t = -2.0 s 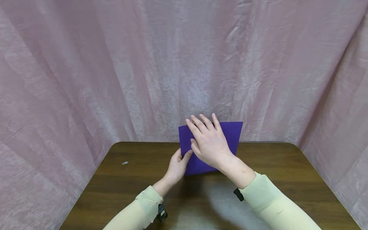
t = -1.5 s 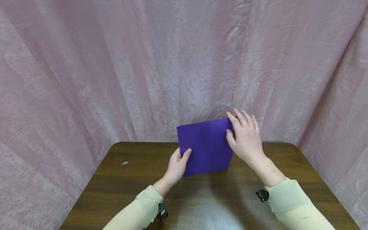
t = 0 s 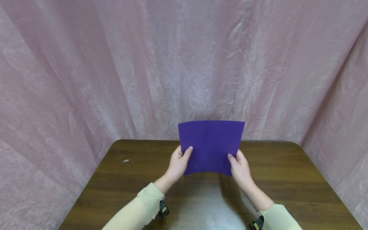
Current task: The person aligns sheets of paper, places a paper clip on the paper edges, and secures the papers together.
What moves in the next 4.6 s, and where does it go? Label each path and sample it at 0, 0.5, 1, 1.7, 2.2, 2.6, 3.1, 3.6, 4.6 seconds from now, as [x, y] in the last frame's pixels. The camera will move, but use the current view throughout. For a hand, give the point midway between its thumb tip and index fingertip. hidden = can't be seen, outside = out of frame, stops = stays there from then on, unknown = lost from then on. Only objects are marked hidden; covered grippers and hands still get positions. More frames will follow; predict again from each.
stack of purple paper sheets: [210, 148] [210, 147] [209, 154] [208, 165] [209, 169] stops
left hand: [191, 146] [192, 146] [191, 149] [191, 157] [192, 161] stops
right hand: [225, 151] [225, 151] [225, 156] [224, 165] [224, 169] [225, 171] [225, 165] [223, 164] [222, 166]

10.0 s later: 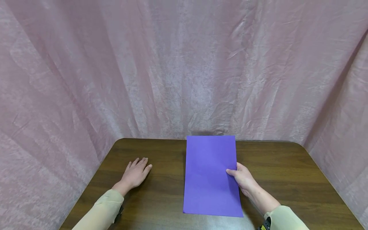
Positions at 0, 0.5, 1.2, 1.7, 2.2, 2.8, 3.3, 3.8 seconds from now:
small silver paper clip: [145, 159] [160, 161] [168, 161] stops
left hand: [148, 161] [163, 163] [168, 160] [162, 160] stops

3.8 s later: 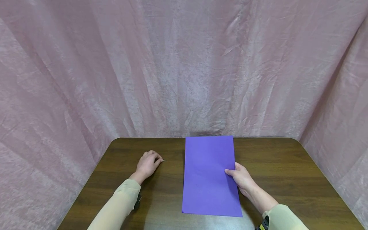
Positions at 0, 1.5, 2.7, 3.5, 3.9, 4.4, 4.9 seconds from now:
left hand: [161, 160] [156, 159] [159, 161] [159, 161] [160, 161] [160, 160] [155, 154]

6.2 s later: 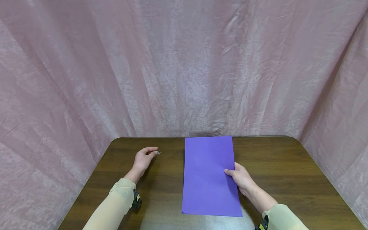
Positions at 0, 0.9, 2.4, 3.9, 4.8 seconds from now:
small silver paper clip: [158, 153] [161, 151] [169, 145] [176, 140] [176, 140]
left hand: [155, 150] [158, 149] [166, 142] [172, 138] [174, 138]

